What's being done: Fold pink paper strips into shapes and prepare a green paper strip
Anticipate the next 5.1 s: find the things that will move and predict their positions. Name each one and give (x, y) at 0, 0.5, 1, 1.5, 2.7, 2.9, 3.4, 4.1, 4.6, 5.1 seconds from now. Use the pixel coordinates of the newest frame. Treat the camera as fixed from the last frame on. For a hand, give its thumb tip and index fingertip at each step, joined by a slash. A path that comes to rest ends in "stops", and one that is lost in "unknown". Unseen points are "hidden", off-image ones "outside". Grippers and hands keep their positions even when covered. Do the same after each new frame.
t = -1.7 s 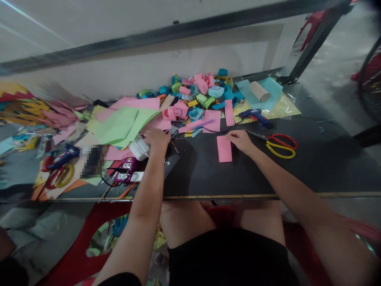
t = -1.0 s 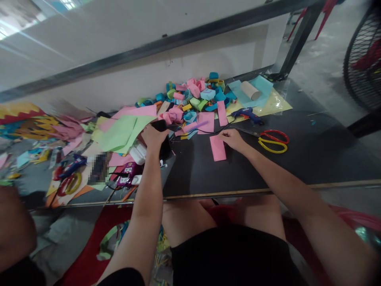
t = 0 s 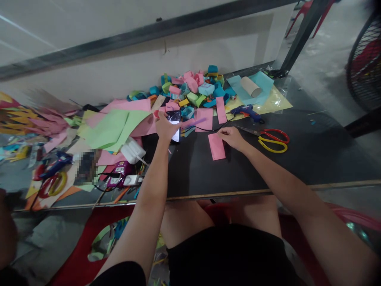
pink folding paper: (217, 146) (216, 138) (214, 135) (214, 134) (213, 133) (214, 133) (214, 133) (215, 134) (215, 135) (217, 137)
left hand: (180, 124)/(166, 113) (207, 125)/(205, 127) (213, 128)/(209, 140) (215, 130)/(213, 139) (215, 133)/(214, 134) (216, 133)/(213, 135) (216, 133)/(216, 135) (217, 140)/(216, 137) (218, 139)/(215, 139) (216, 138)/(214, 141)
right hand: (214, 135)/(216, 137) (217, 126)/(218, 131) (212, 133)/(217, 137) (215, 133)/(215, 132) (212, 135)/(215, 134) (212, 135)/(216, 135) (212, 132)/(217, 134) (211, 138)/(216, 138) (212, 137)/(215, 136) (215, 133)/(213, 134)

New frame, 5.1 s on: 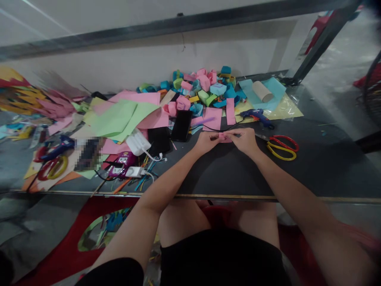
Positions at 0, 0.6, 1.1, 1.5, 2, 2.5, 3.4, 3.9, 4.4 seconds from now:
pink folding paper: (225, 137) (225, 141) (224, 139) (223, 139) (224, 139) (223, 135) (221, 132) (222, 130) (213, 125)
left hand: (224, 138)/(221, 141) (223, 133)/(222, 134) (222, 133)/(220, 136) (223, 133)/(220, 140) (229, 136)/(222, 148) (226, 132)/(220, 145) (224, 128)/(219, 144) (226, 132)/(223, 143) (218, 121)/(218, 135)
right hand: (224, 133)/(222, 134) (223, 135)/(222, 135) (223, 133)/(223, 138) (222, 131)/(226, 142) (224, 130)/(233, 141) (222, 131)/(228, 143) (221, 133)/(227, 144) (221, 133)/(226, 142) (231, 129)/(227, 114)

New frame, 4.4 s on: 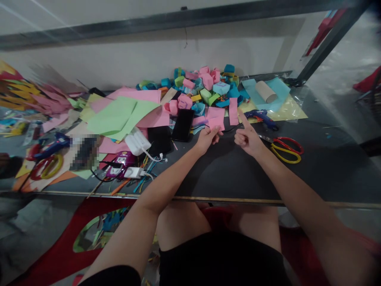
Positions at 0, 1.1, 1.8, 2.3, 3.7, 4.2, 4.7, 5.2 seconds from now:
pink folding paper: (215, 125) (223, 131) (227, 137) (225, 144) (224, 144) (228, 134) (223, 132) (227, 126)
left hand: (221, 122)/(221, 135) (228, 132)/(224, 144) (229, 133)/(223, 147) (228, 133)/(221, 146) (227, 134)/(225, 139) (228, 145)/(229, 127) (226, 140)/(225, 126) (222, 130)/(222, 120)
right hand: (235, 130)/(230, 114) (225, 135)/(229, 145) (224, 136)/(228, 148) (223, 134)/(228, 147) (224, 134)/(232, 149) (233, 127)/(233, 141) (228, 135)/(228, 127) (237, 123)/(236, 128)

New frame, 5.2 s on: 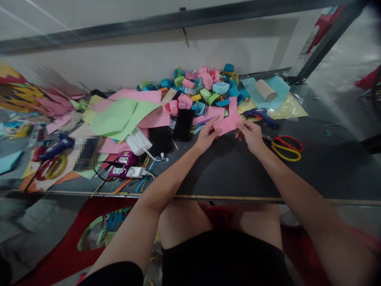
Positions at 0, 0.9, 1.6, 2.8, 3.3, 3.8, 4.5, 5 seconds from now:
pink folding paper: (227, 125) (226, 126) (227, 132) (227, 121) (227, 122) (228, 123) (224, 128) (227, 135)
left hand: (222, 129)/(222, 119) (224, 133)/(221, 121) (224, 137)/(224, 128) (220, 130)/(214, 116) (219, 130)/(215, 117) (218, 130)/(214, 131) (224, 141)/(225, 144) (222, 132)/(223, 122)
right hand: (236, 122)/(236, 127) (231, 126)/(231, 126) (231, 133)/(228, 129) (236, 129)/(233, 135) (237, 129)/(233, 135) (239, 127)/(235, 134) (232, 125)/(230, 124) (228, 133)/(227, 132)

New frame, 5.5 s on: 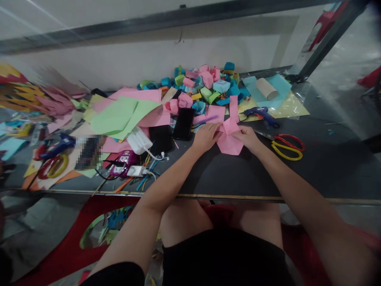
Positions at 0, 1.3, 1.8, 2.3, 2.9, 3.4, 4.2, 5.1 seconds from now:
pink folding paper: (230, 138) (229, 139) (230, 135) (230, 135) (230, 134) (231, 134) (231, 134) (218, 156)
left hand: (221, 132)/(220, 124) (223, 149)/(225, 139) (223, 143)/(226, 144) (222, 147)/(226, 144) (222, 138)/(218, 141) (221, 138)/(217, 141) (233, 158)/(227, 139) (214, 152)/(223, 147)
right hand: (229, 133)/(230, 134) (228, 151)/(225, 141) (233, 144)/(232, 145) (237, 143)/(236, 145) (237, 136)/(239, 137) (238, 136)/(240, 138) (230, 150)/(225, 137) (212, 177)/(205, 173)

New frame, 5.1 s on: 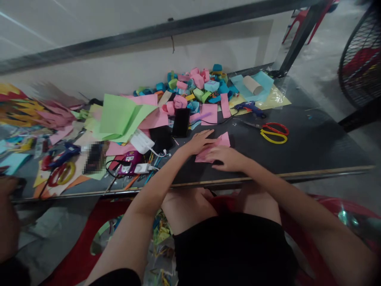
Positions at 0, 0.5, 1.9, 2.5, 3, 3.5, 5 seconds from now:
pink folding paper: (214, 149) (219, 133) (219, 134) (221, 134) (223, 136) (223, 138) (218, 136)
left hand: (211, 146)/(219, 140) (219, 141)/(221, 139) (211, 134)/(207, 135) (218, 150)/(214, 138) (217, 149)/(216, 139) (218, 149)/(216, 138) (220, 158)/(218, 143)
right hand: (211, 166)/(204, 163) (224, 141)/(219, 141) (227, 131)/(229, 134) (218, 148)/(213, 138) (226, 150)/(223, 139) (226, 151)/(224, 142) (226, 144)/(222, 134)

